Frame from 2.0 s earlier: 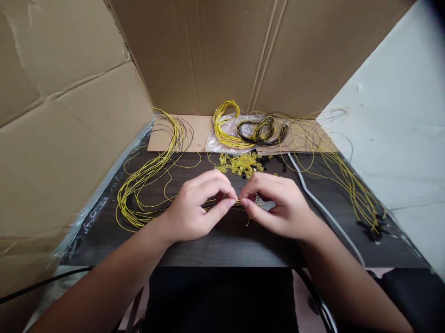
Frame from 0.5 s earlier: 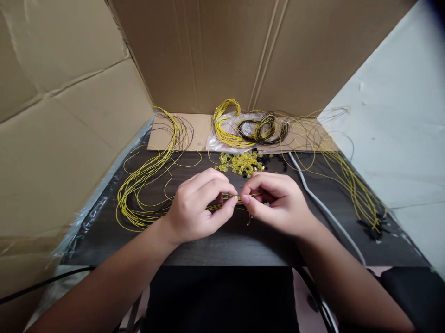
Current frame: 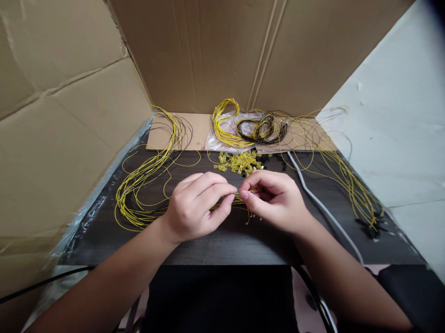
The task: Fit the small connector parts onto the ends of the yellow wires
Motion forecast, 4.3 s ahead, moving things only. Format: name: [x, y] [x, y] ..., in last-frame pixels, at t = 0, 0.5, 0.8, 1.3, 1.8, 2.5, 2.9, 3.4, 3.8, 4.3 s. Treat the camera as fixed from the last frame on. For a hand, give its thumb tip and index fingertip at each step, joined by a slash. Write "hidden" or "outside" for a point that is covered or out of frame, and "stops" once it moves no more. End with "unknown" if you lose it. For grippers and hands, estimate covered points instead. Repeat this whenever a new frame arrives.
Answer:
thin yellow and black wire pair: [250, 191] [248, 196] [252, 202] [251, 207] [249, 188] [245, 184] [240, 188] [238, 186] stops
small black connector sleeve: hidden hidden hidden hidden [227, 191] [240, 185] [237, 186] [236, 184] [238, 180] [238, 184]
left hand: [230, 197]/[236, 192] [231, 201]/[235, 201] [234, 209]/[239, 209] [235, 212]/[241, 215] [224, 188]/[227, 183] [238, 188]/[239, 187] [236, 185]/[239, 183] [233, 185]/[240, 181] [236, 187]/[238, 170] [234, 187]/[236, 184]
right hand: [241, 196]/[243, 198] [244, 203]/[243, 204] [248, 210]/[247, 211] [248, 215]/[246, 216] [243, 195]/[247, 196] [245, 187]/[246, 187] [243, 193]/[241, 193] [241, 190]/[240, 191] [242, 186]/[242, 187] [240, 190]/[239, 189]

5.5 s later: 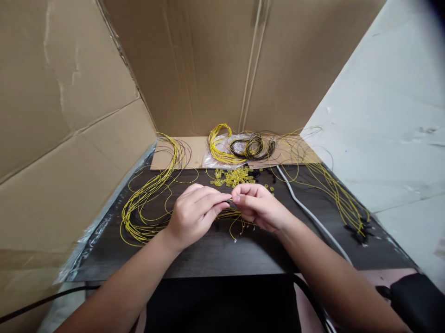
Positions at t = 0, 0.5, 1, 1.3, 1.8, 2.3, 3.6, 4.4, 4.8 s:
right hand: [234, 198]/[236, 202] [236, 194]/[230, 196] [238, 195]/[232, 185] [236, 197]/[230, 190] [233, 201]/[230, 200] [231, 200]/[233, 203] [230, 207]/[230, 204] [233, 207]/[234, 209] [235, 204]/[234, 207]

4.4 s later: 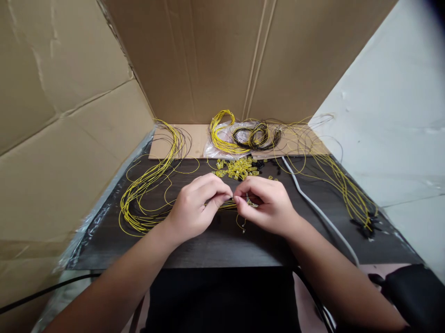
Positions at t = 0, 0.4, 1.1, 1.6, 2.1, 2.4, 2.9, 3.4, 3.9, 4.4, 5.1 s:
left hand: [227, 195]/[231, 197] [227, 197]/[232, 193] [225, 197]/[229, 200] [226, 196]/[229, 197] [226, 193]/[227, 182] [226, 187]/[223, 175] [228, 189]/[224, 178] [228, 189]/[224, 178] [228, 190]/[226, 184] [228, 196]/[232, 192] [223, 196]/[233, 191]

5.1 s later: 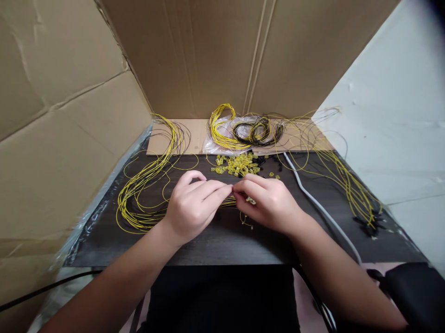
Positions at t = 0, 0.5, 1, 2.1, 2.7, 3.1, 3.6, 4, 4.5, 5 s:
thin yellow and black wire pair: [234, 191] [233, 192] [234, 191] [234, 193] [235, 196] [236, 200] [237, 201] [236, 199] [240, 194] [246, 193]
left hand: [221, 193]/[232, 189] [226, 194]/[232, 190] [228, 194]/[234, 192] [230, 194]/[236, 193] [224, 187]/[223, 170] [226, 190]/[226, 175] [226, 191]/[227, 178] [226, 195]/[229, 181] [228, 198]/[225, 176] [226, 198]/[221, 178]
right hand: [238, 194]/[234, 193] [239, 195]/[235, 195] [239, 195]/[236, 194] [241, 194]/[236, 195] [241, 198]/[240, 201] [241, 203]/[242, 206] [241, 203]/[243, 205] [239, 200]/[240, 202] [235, 200]/[235, 190] [234, 204]/[234, 185]

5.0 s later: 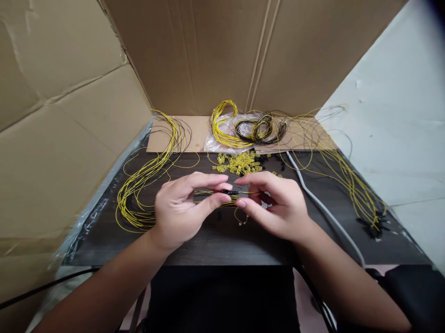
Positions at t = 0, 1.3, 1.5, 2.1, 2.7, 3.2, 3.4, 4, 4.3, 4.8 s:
thin yellow and black wire pair: [250, 193] [242, 194] [242, 196] [243, 195] [243, 197] [244, 196] [242, 197] [239, 202] [236, 194] [248, 177]
left hand: [229, 199]/[224, 178] [228, 203]/[226, 186] [229, 202]/[226, 186] [228, 203]/[226, 188] [229, 205]/[227, 188] [227, 202]/[220, 184] [230, 203]/[223, 183] [235, 207]/[228, 168] [235, 202]/[232, 172] [249, 186]/[253, 177]
right hand: [237, 205]/[238, 185] [244, 197]/[243, 199] [243, 199]/[244, 200] [243, 199]/[242, 198] [244, 201]/[242, 202] [246, 201]/[247, 202] [243, 202]/[241, 205] [239, 202]/[232, 196] [238, 193]/[235, 194] [251, 180]/[249, 179]

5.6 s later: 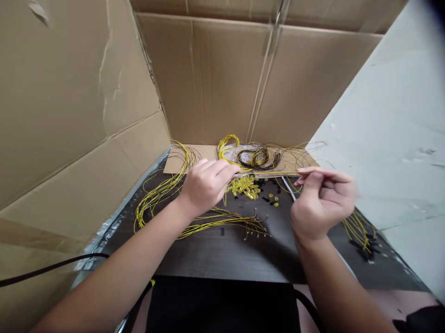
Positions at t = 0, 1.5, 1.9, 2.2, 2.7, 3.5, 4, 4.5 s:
thin yellow and black wire pair: [271, 173] [276, 207] [271, 195] [263, 181] [264, 186] [266, 188] [258, 186] [251, 189]
small black connector sleeve: hidden [245, 194] [242, 189] [236, 178] [245, 186] [251, 196] [246, 194] [242, 193]
left hand: [235, 177]/[239, 172] [237, 200]/[239, 193] [234, 196]/[234, 189] [232, 188]/[226, 185] [242, 197]/[235, 194] [248, 205]/[248, 202] [243, 203]/[240, 206] [239, 200]/[237, 205]
right hand: [315, 172]/[318, 173] [281, 175]/[277, 173] [271, 179]/[277, 166] [279, 177]/[291, 165] [255, 197]/[252, 189] [263, 193]/[262, 195] [262, 194]/[259, 187] [254, 196]/[254, 195]

